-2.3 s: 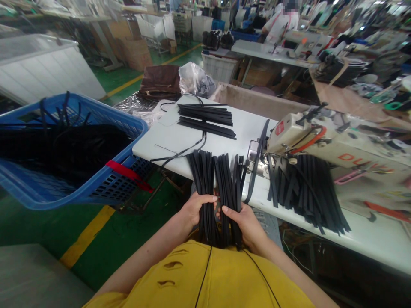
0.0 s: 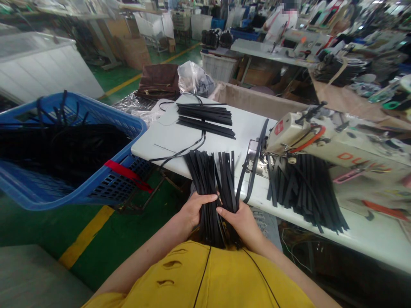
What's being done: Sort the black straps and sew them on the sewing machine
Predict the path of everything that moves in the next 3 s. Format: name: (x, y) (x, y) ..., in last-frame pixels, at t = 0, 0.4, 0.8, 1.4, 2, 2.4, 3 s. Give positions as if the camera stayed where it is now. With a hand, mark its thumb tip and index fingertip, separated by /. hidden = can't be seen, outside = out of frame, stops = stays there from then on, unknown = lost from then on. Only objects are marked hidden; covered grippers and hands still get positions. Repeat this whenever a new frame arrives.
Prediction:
right hand: (217, 207)/(218, 195) (214, 209)/(216, 197) (219, 202)/(216, 197) (222, 202)/(219, 199) (216, 206)/(217, 200) (223, 199)/(218, 198) (222, 201)/(220, 196)

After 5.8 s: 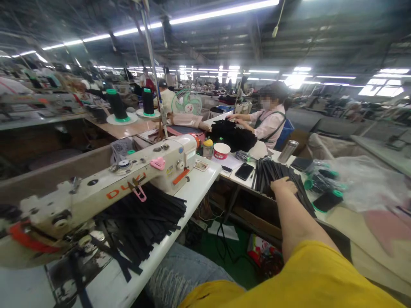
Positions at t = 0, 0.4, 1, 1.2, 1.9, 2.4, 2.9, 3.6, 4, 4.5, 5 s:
right hand: (272, 177)/(285, 175) (234, 165)/(239, 156) outside outside outside outside outside outside outside outside outside

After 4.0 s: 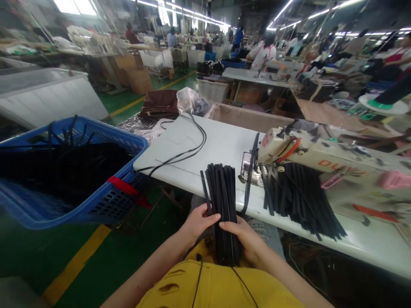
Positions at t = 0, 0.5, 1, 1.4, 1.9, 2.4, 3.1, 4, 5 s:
left hand: (221, 214)/(220, 210) (211, 211)/(210, 206) (215, 207)/(212, 210) (217, 208)/(213, 210) (216, 207)/(213, 209) (218, 213)/(215, 211) (218, 208)/(214, 210) (218, 209)/(214, 211) (221, 211)/(217, 210)

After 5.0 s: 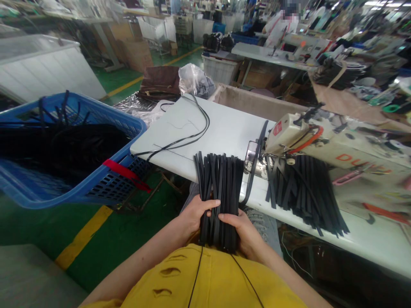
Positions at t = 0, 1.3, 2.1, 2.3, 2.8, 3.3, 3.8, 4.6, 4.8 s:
left hand: (222, 201)/(218, 200) (219, 201)/(217, 198) (226, 203)/(221, 196) (229, 207)/(224, 195) (220, 205)/(217, 201) (225, 204)/(219, 200) (218, 205)/(216, 202) (224, 204)/(219, 201) (222, 203)/(218, 200)

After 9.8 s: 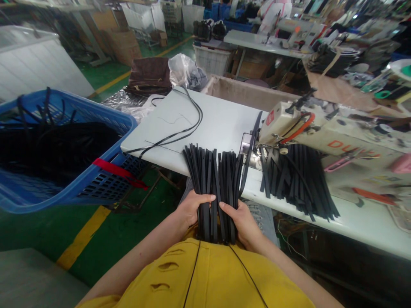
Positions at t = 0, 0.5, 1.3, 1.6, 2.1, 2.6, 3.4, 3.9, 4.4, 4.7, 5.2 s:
bundle of black straps: (216, 196) (215, 196) (212, 193) (207, 184) (200, 179) (210, 180) (221, 190) (218, 191) (216, 191) (216, 194) (219, 194)
left hand: (216, 198)/(213, 192) (217, 198)/(213, 194) (207, 196)/(209, 190) (204, 193)/(203, 185) (206, 187)/(203, 176) (224, 186)/(217, 186) (217, 186)/(217, 196) unknown
right hand: (219, 202)/(219, 197) (216, 205)/(217, 199) (219, 196)/(220, 200) (219, 177)/(222, 177) (218, 176)/(216, 168) (225, 187)/(220, 187) (234, 194)/(229, 197) (231, 194)/(226, 195) (225, 196)/(220, 195) (221, 202)/(219, 198) (225, 201)/(221, 194)

